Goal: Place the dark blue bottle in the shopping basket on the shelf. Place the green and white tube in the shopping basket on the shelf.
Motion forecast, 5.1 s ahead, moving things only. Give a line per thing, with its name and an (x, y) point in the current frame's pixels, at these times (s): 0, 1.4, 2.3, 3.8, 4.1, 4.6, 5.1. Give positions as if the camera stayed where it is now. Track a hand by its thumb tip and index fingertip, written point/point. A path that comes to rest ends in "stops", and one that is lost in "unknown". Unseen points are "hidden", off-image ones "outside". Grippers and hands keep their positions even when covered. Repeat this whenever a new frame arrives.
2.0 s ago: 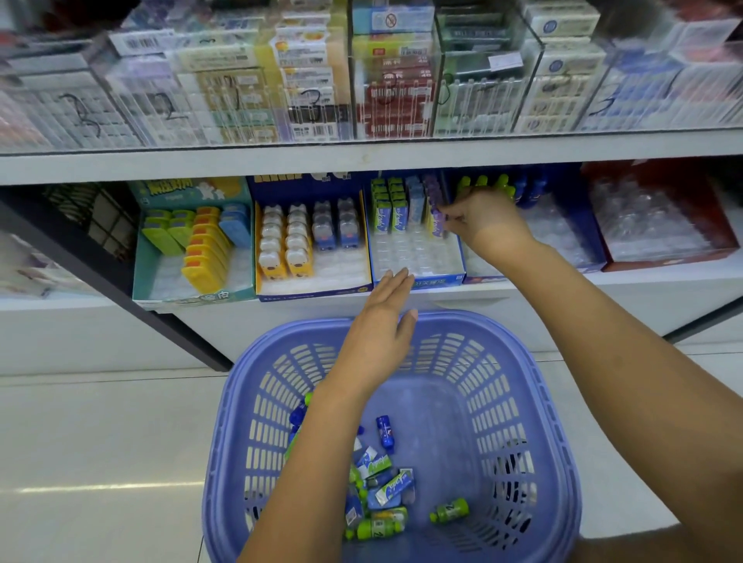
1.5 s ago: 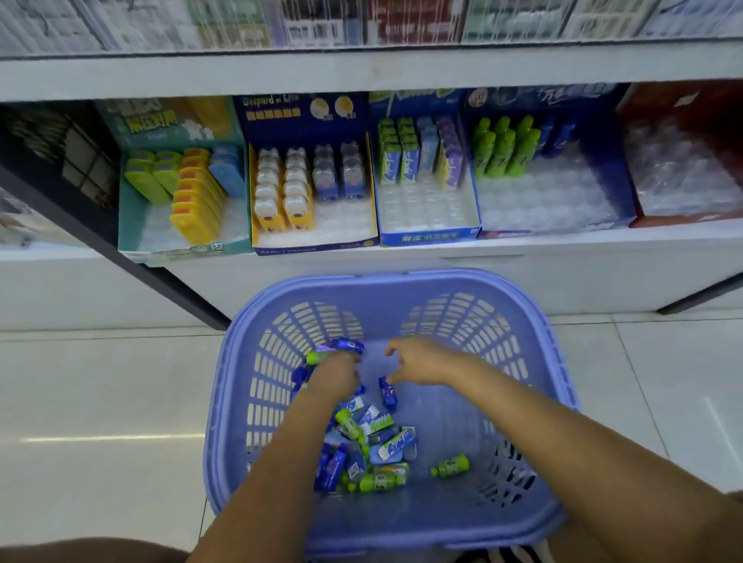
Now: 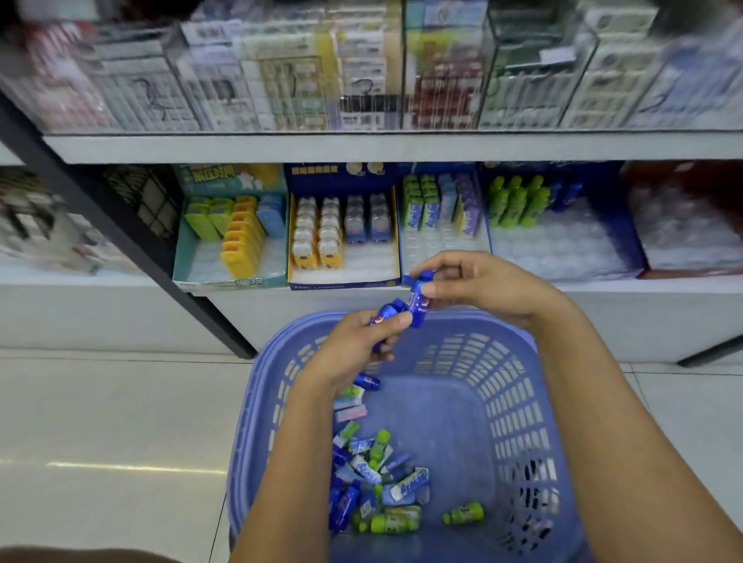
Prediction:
dark blue mini bottle: (418, 300) (559, 205) stops
dark blue mini bottle: (385, 317) (501, 279) (623, 186) (594, 193) stops
green and white tube: (406, 485) (406, 485) (406, 485) (406, 485) (417, 465) (435, 432) (443, 362)
left hand: (410, 317)/(396, 332) (497, 286)/(514, 284) (566, 298)/(557, 255) (376, 448)/(378, 449) (383, 452)/(394, 446) (404, 441)/(395, 437) (418, 366)/(412, 372)
right hand: (422, 297)/(412, 282) (562, 212)/(566, 192) (626, 174)/(632, 172) (434, 477)/(422, 454) (426, 485)/(418, 466) (450, 441)/(462, 439) (457, 363)/(439, 356)

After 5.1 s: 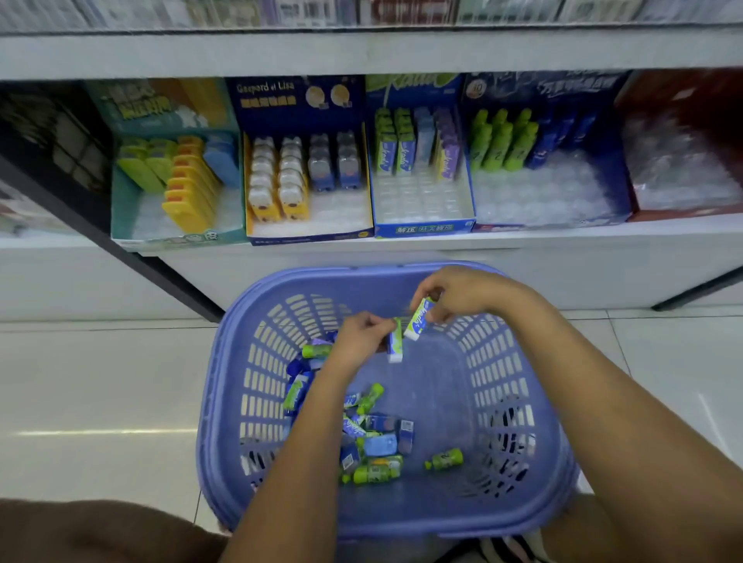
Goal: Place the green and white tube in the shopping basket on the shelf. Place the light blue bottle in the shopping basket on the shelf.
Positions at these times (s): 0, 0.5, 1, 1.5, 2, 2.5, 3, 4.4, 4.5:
green and white tube: (419, 318) (419, 144) (385, 154) (383, 167) stops
green and white tube: (396, 340) (339, 264) (334, 247) (340, 245) (374, 191) (406, 158) stops
light blue bottle with clear cap: (381, 423) (381, 423) (381, 423) (381, 423) (381, 423) (381, 423) (381, 423) (411, 401) (404, 380)
left hand: (394, 324)/(387, 330) (334, 249)/(368, 258) (331, 233)/(360, 231) (335, 238)/(364, 235) (379, 215)/(363, 184) (414, 260)/(403, 206) (408, 259)/(405, 215) (372, 398)/(368, 396) (365, 376)/(364, 378)
right hand: (433, 318)/(414, 312) (430, 128)/(435, 115) (389, 140)/(390, 125) (387, 155)/(391, 146) (381, 181)/(382, 169) (413, 139)/(416, 129) (410, 150)/(411, 149) (408, 404)/(414, 406) (404, 380)/(407, 382)

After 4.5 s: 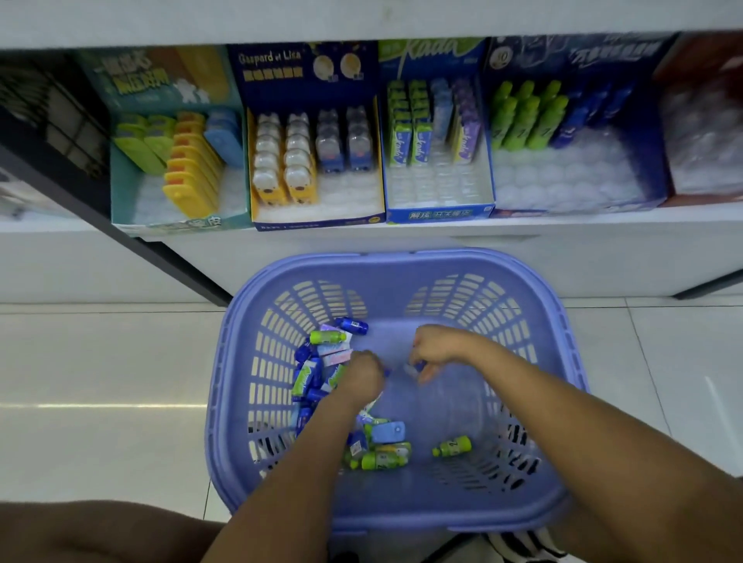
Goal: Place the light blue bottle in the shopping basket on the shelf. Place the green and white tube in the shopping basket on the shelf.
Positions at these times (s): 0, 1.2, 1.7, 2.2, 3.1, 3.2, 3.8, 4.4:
light blue bottle with clear cap: (416, 368) (336, 165) stops
light blue bottle with clear cap: hidden (277, 222) (285, 209) (306, 210) (359, 160) stops
green and white tube: hidden (352, 412) (352, 412) (352, 412) (352, 412) (352, 412) (352, 412) (372, 401)
left hand: (376, 362)/(375, 364) (270, 213)/(292, 219) (291, 215)/(290, 203) (306, 222)/(300, 204) (352, 234)/(340, 196) (352, 233)/(339, 195) (346, 362)/(349, 359) (345, 381)/(346, 373)
right hand: (416, 367)/(419, 370) (342, 165)/(343, 143) (335, 152)/(336, 133) (330, 148)/(333, 140) (359, 159)/(360, 140) (362, 157)/(364, 137) (397, 369)/(388, 359) (377, 386)/(373, 382)

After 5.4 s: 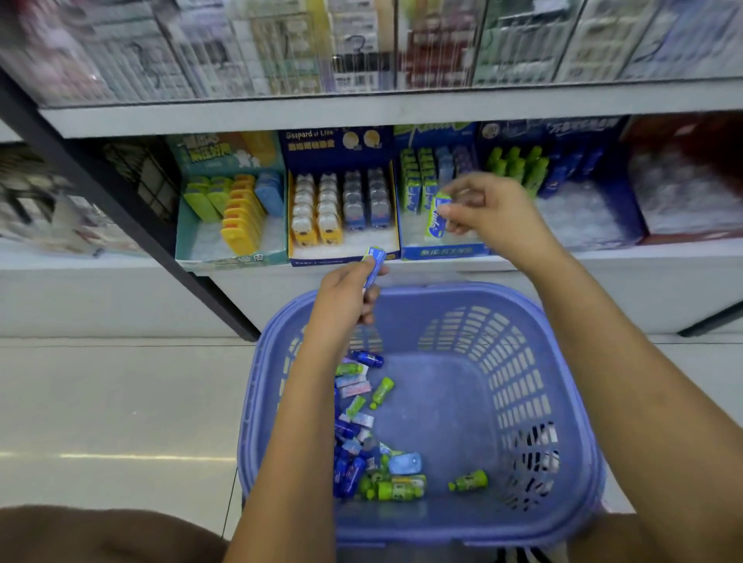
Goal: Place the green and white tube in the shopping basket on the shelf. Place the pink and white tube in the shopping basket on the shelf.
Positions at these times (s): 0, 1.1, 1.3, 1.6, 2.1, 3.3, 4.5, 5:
green and white tube: (439, 216) (411, 201) stops
green and white tube: (373, 267) (385, 247) (391, 231) (441, 188) (432, 200) stops
flat light blue case: (404, 463) (404, 463) (404, 463) (404, 463) (404, 463) (405, 461) (408, 201) (271, 203)
pink, blue and white tube: hidden hidden hidden hidden hidden hidden (358, 256) (242, 262)
left hand: (369, 259)/(389, 272) (382, 249)/(393, 246) (395, 234)/(395, 229) (439, 268)/(431, 226) (441, 273)/(431, 226) (350, 432)/(349, 422) (344, 246)/(350, 249) (236, 262)/(243, 257)
right hand: (440, 212)/(440, 198) (411, 197)/(413, 185) (396, 228)/(393, 220) (447, 181)/(444, 166) (436, 194)/(437, 187) (419, 457)/(414, 440) (420, 196)/(421, 181) (267, 195)/(264, 183)

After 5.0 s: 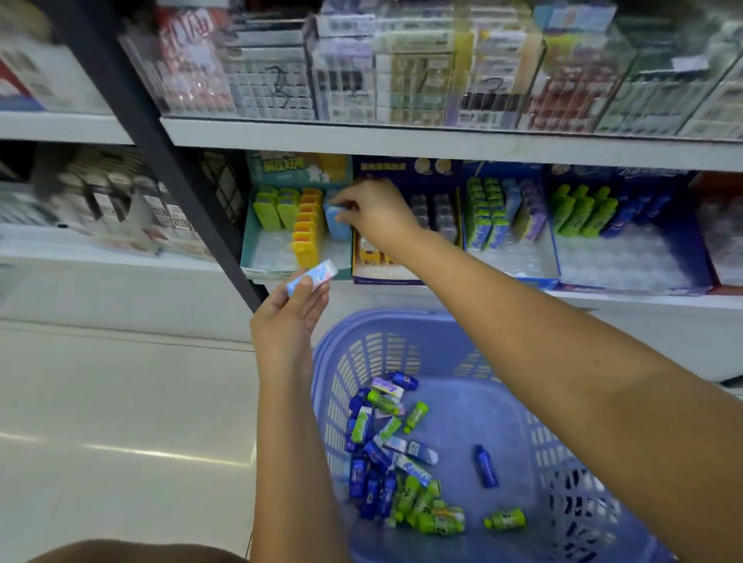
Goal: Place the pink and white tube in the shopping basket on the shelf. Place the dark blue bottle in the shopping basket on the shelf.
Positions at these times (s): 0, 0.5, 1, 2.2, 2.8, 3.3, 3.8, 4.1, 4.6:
pink, blue and white tube: (311, 277) (305, 278) (313, 276) (314, 276) (388, 282) (535, 202) (505, 212) (509, 214) (514, 216)
left hand: (307, 277)/(311, 272) (303, 281)/(304, 271) (307, 279)/(310, 274) (307, 279)/(310, 273) (391, 283)/(382, 274) (505, 295)/(494, 255) (501, 305)/(489, 253) (502, 306)/(495, 257) (389, 422)/(388, 409)
right hand: (336, 213)/(332, 200) (333, 208)/(331, 197) (332, 209)/(326, 190) (352, 211)/(336, 182) (386, 300)/(368, 260) (552, 200)/(546, 192) (510, 202)/(506, 194) (521, 201)/(521, 191) (510, 441)/(506, 414)

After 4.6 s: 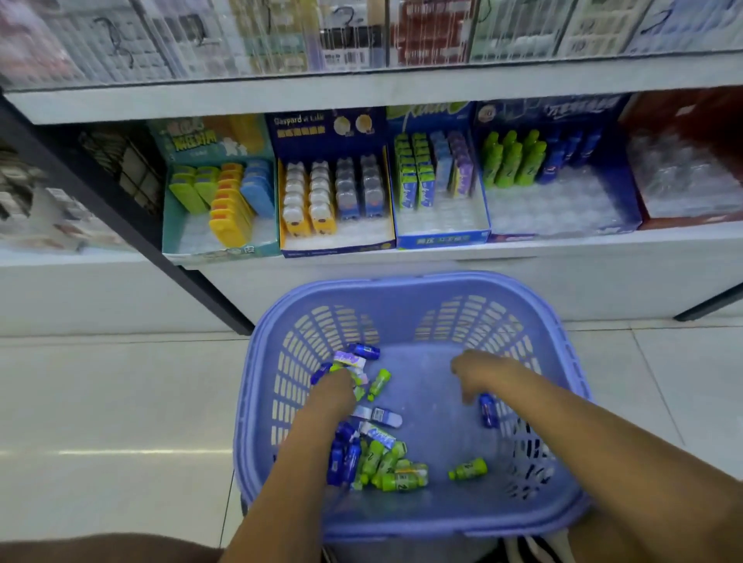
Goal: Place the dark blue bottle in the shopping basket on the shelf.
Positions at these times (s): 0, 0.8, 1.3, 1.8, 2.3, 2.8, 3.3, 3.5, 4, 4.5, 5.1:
dark blue mini bottle: (488, 410) (436, 390) (410, 291) (402, 247) (452, 233) (578, 152) (569, 164) (568, 166) (574, 160) stops
dark blue mini bottle: hidden (368, 391) (382, 318) (380, 283) (413, 253) (428, 268) (453, 268) (460, 261) (430, 227) (518, 160) (596, 157)
left hand: (348, 397)/(349, 384) (373, 398)/(370, 403) (403, 304)/(411, 305) (388, 257)/(415, 257) (451, 253)/(435, 238) (420, 245)/(451, 245) (450, 255)/(468, 249) (456, 250)/(468, 248) (431, 228)/(421, 213) (471, 244)/(460, 197) (477, 264)/(470, 212)
right hand: (465, 401)/(462, 376) (438, 388)/(433, 380) (415, 291)/(403, 274) (402, 222)/(408, 223) (459, 213)/(460, 215) (576, 140)/(592, 139) (564, 157)/(581, 147) (562, 164)/(580, 153) (441, 202)/(443, 217) (530, 157)/(534, 142) (601, 166)/(597, 146)

